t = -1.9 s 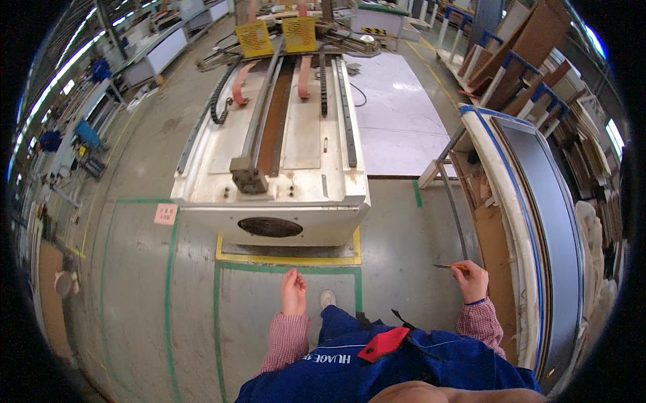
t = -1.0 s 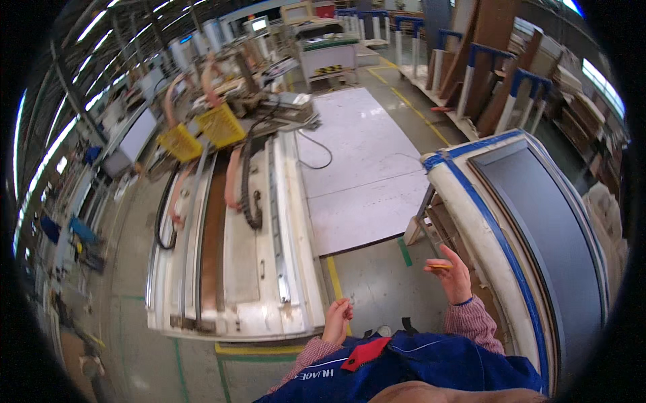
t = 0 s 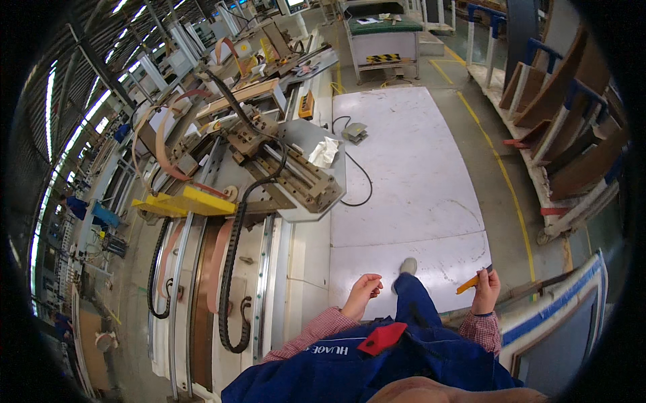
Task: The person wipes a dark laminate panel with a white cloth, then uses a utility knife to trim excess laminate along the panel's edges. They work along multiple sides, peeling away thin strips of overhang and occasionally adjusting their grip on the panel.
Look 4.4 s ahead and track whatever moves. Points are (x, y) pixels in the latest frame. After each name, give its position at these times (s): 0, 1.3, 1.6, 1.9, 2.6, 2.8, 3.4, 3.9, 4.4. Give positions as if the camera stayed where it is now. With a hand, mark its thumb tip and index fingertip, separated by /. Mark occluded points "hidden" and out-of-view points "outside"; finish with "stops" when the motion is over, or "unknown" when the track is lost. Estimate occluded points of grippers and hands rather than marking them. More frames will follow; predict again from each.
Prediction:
yellow-handled utility knife: (473, 281) (397, 91) (380, 84) (371, 79) (367, 76) (367, 76) (368, 76) (367, 77) (367, 102)
black filler stick: hidden hidden hidden hidden hidden hidden hidden (298, 134) (356, 116)
left hand: (377, 280)/(380, 279) (319, 154)/(306, 162) (317, 156)/(305, 164) (319, 158)/(307, 166) (306, 161)/(302, 166) (302, 164)/(301, 168) (296, 170)/(293, 173) (303, 137)/(296, 138) (359, 113)/(342, 123)
right hand: (484, 270)/(480, 277) (392, 83)/(394, 87) (373, 78)/(377, 82) (363, 73)/(365, 76) (359, 69)/(363, 72) (360, 71)/(363, 74) (361, 71)/(366, 73) (358, 73)/(361, 77) (359, 102)/(353, 109)

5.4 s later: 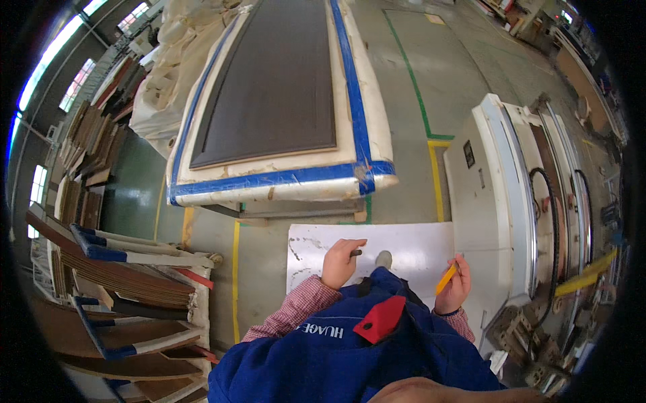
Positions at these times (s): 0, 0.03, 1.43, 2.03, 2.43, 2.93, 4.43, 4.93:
yellow-handled utility knife: (448, 276) (449, 269) (365, 162) (360, 141) (357, 147) (335, 147) (326, 146) (332, 150)
black filler stick: (354, 253) (353, 248) (305, 173) (315, 169) (313, 167) (310, 163) hidden hidden
left hand: (354, 252)/(362, 240) (349, 246)/(358, 233) (322, 169)/(327, 153) (324, 168)/(330, 160) (316, 166)/(323, 158) (316, 165)/(323, 159) stops
right hand: (456, 270)/(457, 257) (454, 263)/(455, 250) (361, 154)/(366, 156) (359, 141)/(362, 137) (351, 155)/(349, 142) (331, 154)/(330, 143) (326, 148)/(328, 143) (333, 153)/(334, 147)

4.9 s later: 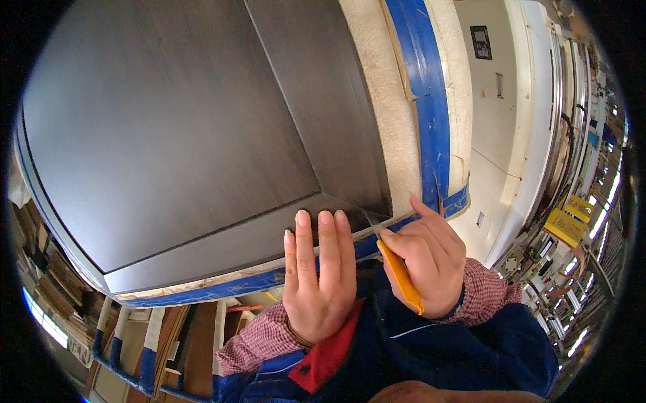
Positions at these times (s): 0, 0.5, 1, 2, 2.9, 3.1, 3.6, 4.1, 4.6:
yellow-handled utility knife: (396, 268) (464, 264) (474, 243) (478, 235) (498, 217) (508, 208) (390, 275) (176, 327) (159, 315)
black filler stick: hidden hidden hidden (346, 278) (356, 288) (321, 289) (192, 307) (156, 312) (158, 317)
left hand: (335, 248)/(338, 218) (376, 248)/(377, 214) (397, 250)/(396, 211) (326, 260)/(345, 224) (342, 268)/(350, 230) (327, 271)/(320, 229) (191, 292)/(160, 270) (154, 302)/(133, 281) (158, 306)/(139, 287)
right hand: (387, 250)/(389, 237) (438, 250)/(445, 242) (454, 236)/(455, 233) (458, 232)/(468, 219) (480, 213)/(484, 202) (488, 205)/(489, 194) (363, 256)/(355, 252) (176, 307)/(166, 307) (164, 302)/(152, 303)

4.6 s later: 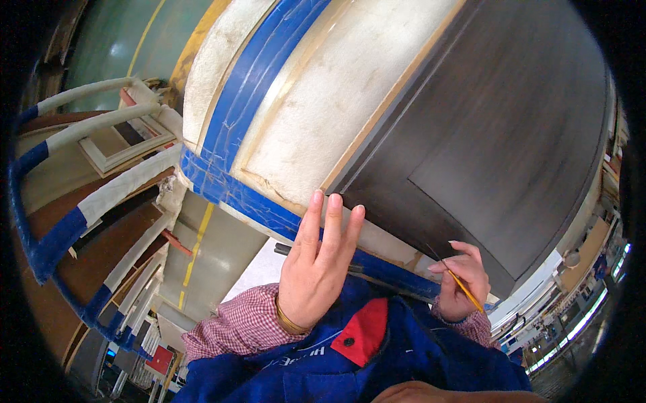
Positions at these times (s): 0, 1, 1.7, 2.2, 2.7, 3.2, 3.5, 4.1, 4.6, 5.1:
yellow-handled utility knife: (456, 280) (464, 285) (465, 288) (463, 309) (459, 355) (462, 385) (482, 375) (512, 357) (554, 307) (595, 254)
black filler stick: (319, 259) (334, 250) (332, 253) (344, 284) (351, 275) outside outside (542, 315) (543, 290) (591, 226)
left hand: (332, 245)/(359, 211) (323, 241)/(371, 199) (326, 242)/(368, 202) (333, 247)/(371, 205) (367, 266)/(386, 233) outside outside (550, 310)/(549, 309) (550, 282)/(550, 281) (594, 220)/(594, 220)
right hand: (444, 269)/(446, 264) (449, 274)/(451, 269) (448, 275)/(449, 274) (448, 294)/(454, 291) (456, 349)/(466, 349) (464, 380)/(474, 379) (465, 389)/(472, 388) (513, 353)/(519, 350) (552, 306)/(557, 302) (594, 252)/(599, 249)

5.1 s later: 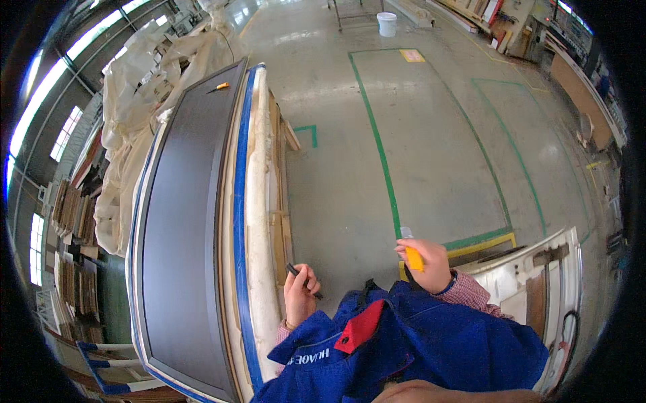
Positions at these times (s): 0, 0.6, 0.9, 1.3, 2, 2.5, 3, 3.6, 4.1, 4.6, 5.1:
yellow-handled utility knife: (412, 253) (434, 107) (409, 54) (312, 40) (279, 29) (238, 53) (202, 78) (187, 97) (186, 93) stops
black filler stick: (304, 281) (345, 111) (315, 87) (295, 86) (258, 71) (253, 71) (254, 75) (250, 67) (253, 62) (262, 56) (262, 55)
left hand: (301, 270)/(303, 270) (350, 106)/(348, 114) (321, 85)/(318, 87) (298, 83)/(295, 83) (256, 73)/(247, 73) (251, 72)/(243, 78) (257, 80)/(246, 82) (253, 65)/(249, 69) (256, 59)/(253, 65) (263, 53)/(263, 59) (262, 53)/(263, 57)
right hand: (402, 257)/(400, 244) (427, 105)/(425, 99) (403, 56)/(400, 52) (311, 44)/(303, 41) (279, 34)/(275, 33) (241, 54)/(236, 54) (206, 79)/(204, 79) (189, 96)/(188, 97) (188, 93)/(187, 95) stops

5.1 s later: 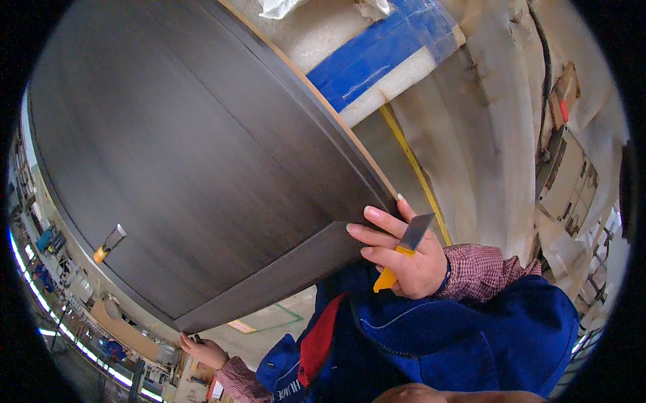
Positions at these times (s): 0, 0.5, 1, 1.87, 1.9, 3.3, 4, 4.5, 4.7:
yellow-handled utility knife: (402, 254) (394, 262) (395, 260) (369, 283) (360, 286) (187, 309) (186, 326) (187, 319) (189, 319)
black filler stick: (196, 338) (199, 338) (198, 337) (218, 338) (219, 339) (218, 324) (211, 327) (216, 329) (219, 328)
left hand: (195, 342)/(180, 332) (197, 339)/(180, 332) (196, 339)/(179, 332) (214, 337)/(188, 326) (213, 337)/(188, 326) (222, 329)/(214, 321) (217, 328)/(201, 322) (222, 327)/(204, 323) (225, 327)/(206, 322)
right hand: (378, 259)/(369, 255) (373, 264)/(362, 250) (376, 266)/(366, 251) (354, 275)/(343, 273) (348, 279)/(336, 278) (168, 307)/(184, 290) (187, 332)/(189, 324) (183, 319)/(194, 318) (184, 317)/(196, 319)

